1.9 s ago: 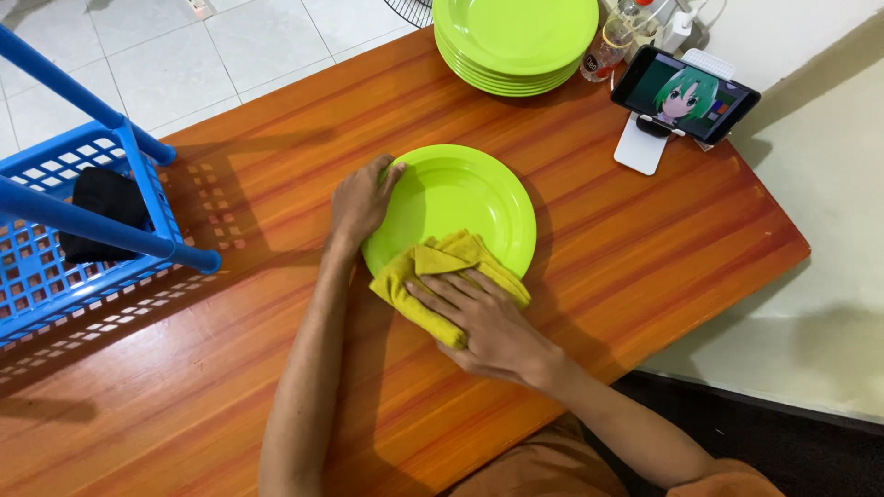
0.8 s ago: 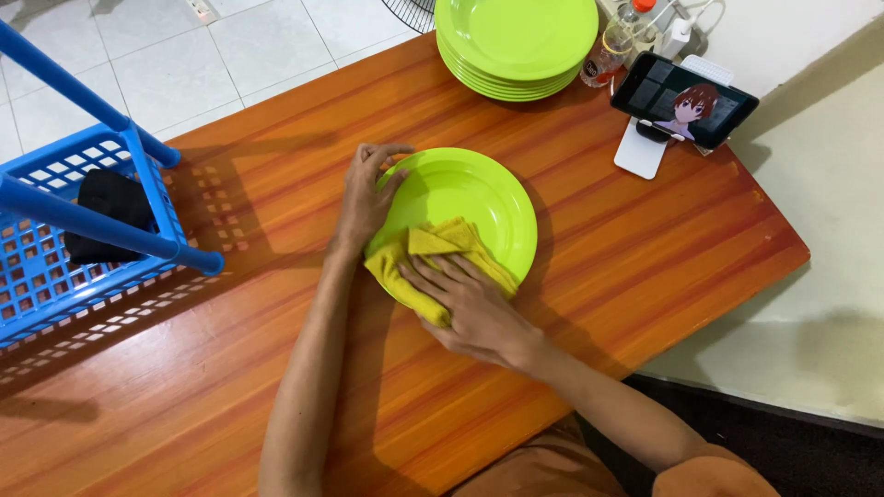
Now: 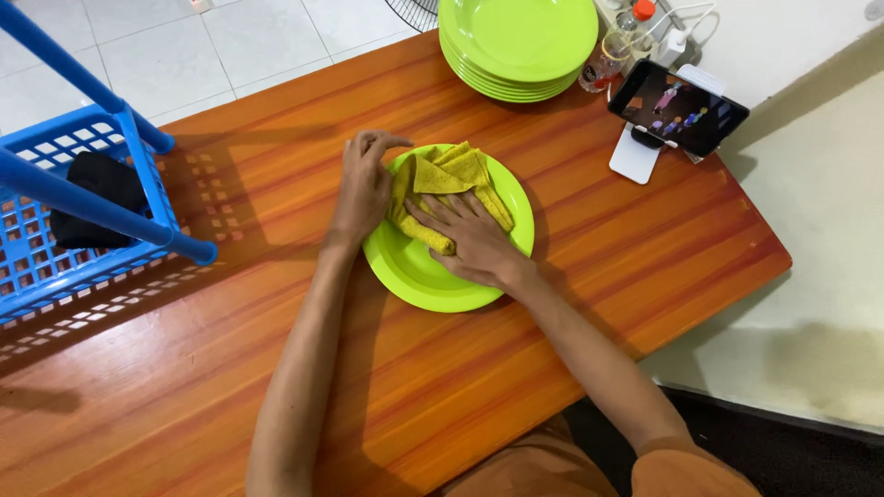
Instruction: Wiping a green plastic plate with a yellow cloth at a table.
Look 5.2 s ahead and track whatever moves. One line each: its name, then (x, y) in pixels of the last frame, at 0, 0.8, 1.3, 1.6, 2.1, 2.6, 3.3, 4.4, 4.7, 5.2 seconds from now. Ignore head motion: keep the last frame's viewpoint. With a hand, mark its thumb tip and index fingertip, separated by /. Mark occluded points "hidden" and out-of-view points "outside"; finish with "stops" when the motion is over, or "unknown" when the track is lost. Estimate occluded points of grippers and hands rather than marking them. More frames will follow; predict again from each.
yellow cloth: (445, 193) (440, 206) (430, 216) (424, 233) (429, 205) (441, 194) (443, 198) (435, 225) (442, 206) (438, 212)
left hand: (378, 172)/(404, 144) (378, 175)/(402, 142) (380, 175)/(398, 142) (374, 174)/(394, 143) (370, 175)/(397, 145) (369, 177)/(398, 150) (372, 175)/(401, 153) (369, 164)/(389, 128) (377, 172)/(397, 136) (376, 173)/(399, 140)
right hand: (426, 253)/(407, 204) (434, 255)/(411, 212) (433, 256)/(401, 237) (441, 257)/(408, 245) (438, 243)/(407, 227) (441, 232)/(413, 209) (441, 246)/(403, 216) (440, 266)/(405, 251) (442, 253)/(409, 219) (439, 252)/(407, 232)

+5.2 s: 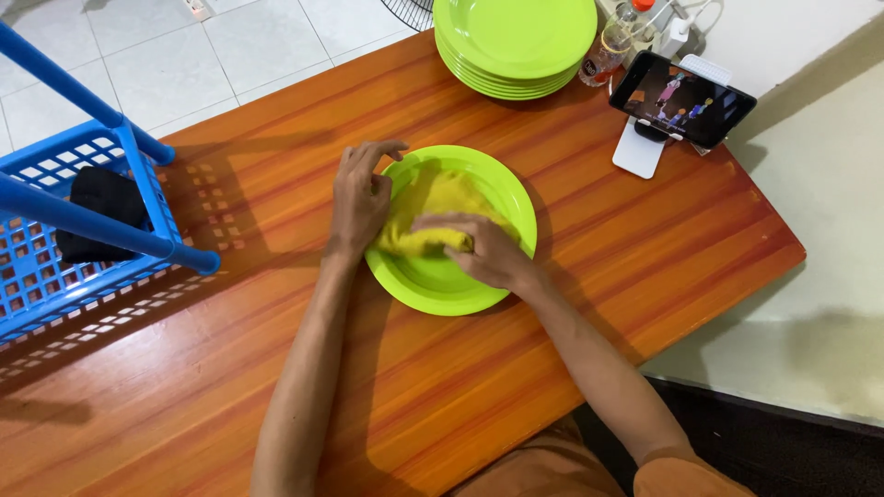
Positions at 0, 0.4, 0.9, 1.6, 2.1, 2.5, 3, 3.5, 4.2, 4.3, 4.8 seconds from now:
yellow cloth: (439, 215) (446, 202) (448, 196) (445, 199) (446, 201) (438, 213) (450, 251) (456, 216) (430, 278) (486, 283) (450, 277)
green plastic plate: (450, 231) (448, 230) (449, 229) (448, 229) (448, 230) (449, 230) (457, 233) (452, 252) (439, 255) (442, 251) (455, 243)
left hand: (377, 177)/(400, 143) (382, 181)/(400, 146) (370, 178)/(397, 150) (372, 180)/(401, 153) (373, 180)/(402, 153) (377, 183)/(404, 156) (423, 164)/(419, 137) (427, 176)/(411, 170) (438, 179)/(429, 176) (429, 176)/(421, 172) (419, 175)/(413, 163)
right hand: (441, 255)/(408, 236) (448, 242)/(423, 219) (448, 236)/(425, 206) (439, 252)/(410, 220) (451, 236)/(427, 205) (445, 253)/(420, 231) (445, 302)/(413, 262) (437, 277)/(413, 227) (432, 339)/(392, 297) (474, 343)/(442, 299) (450, 337)/(415, 290)

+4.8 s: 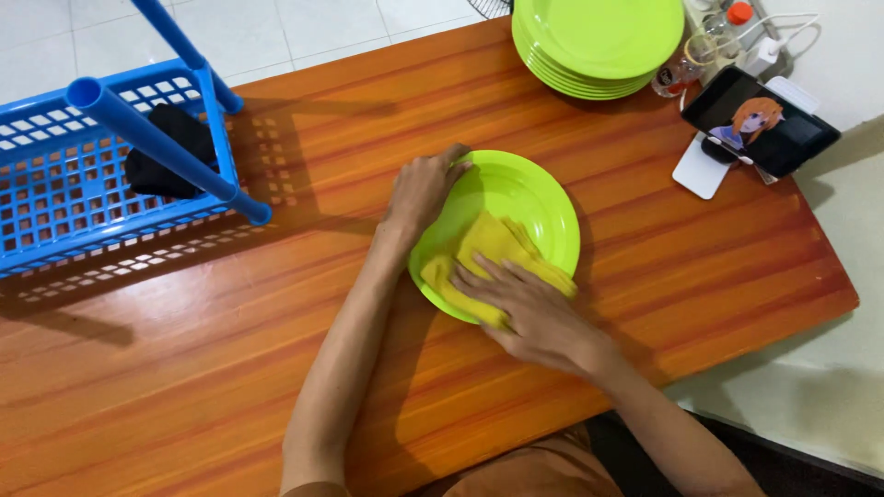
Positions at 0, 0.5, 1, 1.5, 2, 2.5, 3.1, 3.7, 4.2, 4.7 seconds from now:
yellow cloth: (489, 269) (486, 230) (531, 252) (589, 215) (506, 255) (499, 258) (531, 256) (505, 259) (496, 226) (497, 200)
right hand: (480, 329)/(452, 277) (463, 293)/(444, 255) (553, 256)/(541, 239) (609, 228)/(610, 204) (514, 285)/(500, 247) (486, 269)/(469, 213) (532, 252)/(535, 215) (532, 304)/(508, 273) (510, 263)/(478, 224) (492, 255)/(481, 200)

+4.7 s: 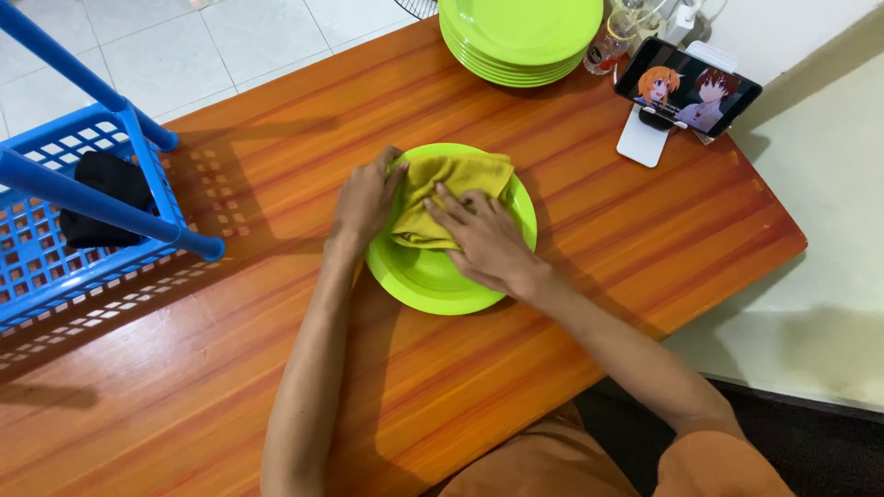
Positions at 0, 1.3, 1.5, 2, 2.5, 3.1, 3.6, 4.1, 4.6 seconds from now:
yellow cloth: (446, 200) (426, 278) (491, 268) (465, 304) (423, 262) (436, 286) (438, 289) (429, 281) (424, 265)
right hand: (449, 255)/(430, 202) (425, 328)/(400, 265) (495, 312)/(462, 246) (471, 353)/(429, 291) (430, 309)/(398, 251) (425, 340)/(409, 270) (423, 334)/(411, 267) (418, 326)/(402, 262) (413, 317)/(393, 251)

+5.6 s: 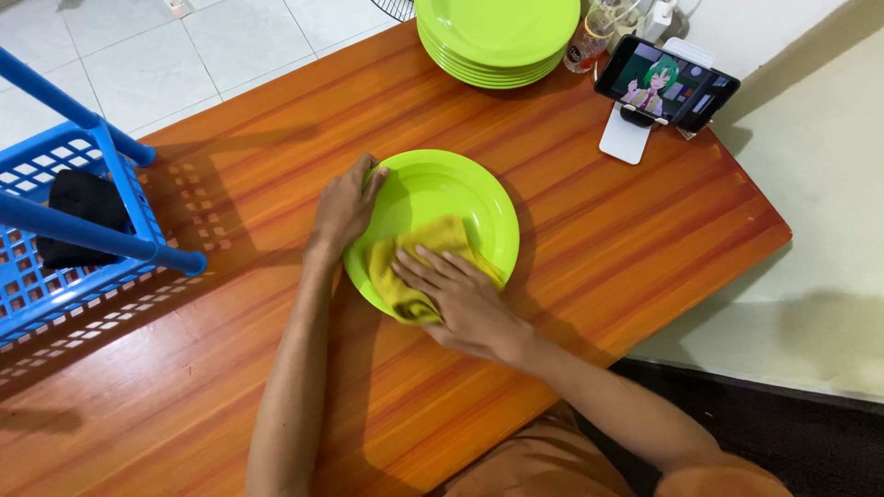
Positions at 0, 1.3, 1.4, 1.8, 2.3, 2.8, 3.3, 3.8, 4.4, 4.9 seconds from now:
yellow cloth: (428, 269) (478, 203) (445, 199) (445, 293) (442, 301) (430, 305) (420, 306) (420, 289) (427, 269) (423, 243)
right hand: (420, 320)/(394, 261) (466, 253)/(444, 205) (452, 253)/(412, 205) (455, 356)/(415, 289) (445, 354)/(408, 301) (432, 363)/(398, 295) (417, 366)/(383, 298) (419, 344)/(388, 284) (448, 316)/(406, 280) (415, 291)/(392, 248)

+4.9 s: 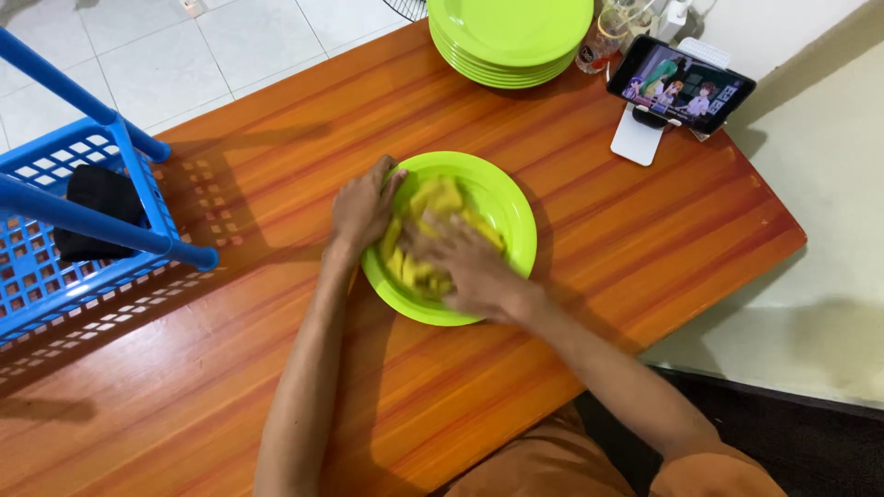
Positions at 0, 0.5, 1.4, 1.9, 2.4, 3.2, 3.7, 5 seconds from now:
yellow cloth: (435, 237) (422, 273) (438, 308) (482, 275) (469, 282) (506, 230) (487, 272) (496, 228)
right hand: (427, 286)/(405, 242) (426, 338)/(392, 266) (447, 363)/(402, 304) (461, 336)/(448, 283) (479, 333)/(432, 288) (521, 288)/(475, 246) (478, 327)/(452, 285) (501, 275)/(479, 235)

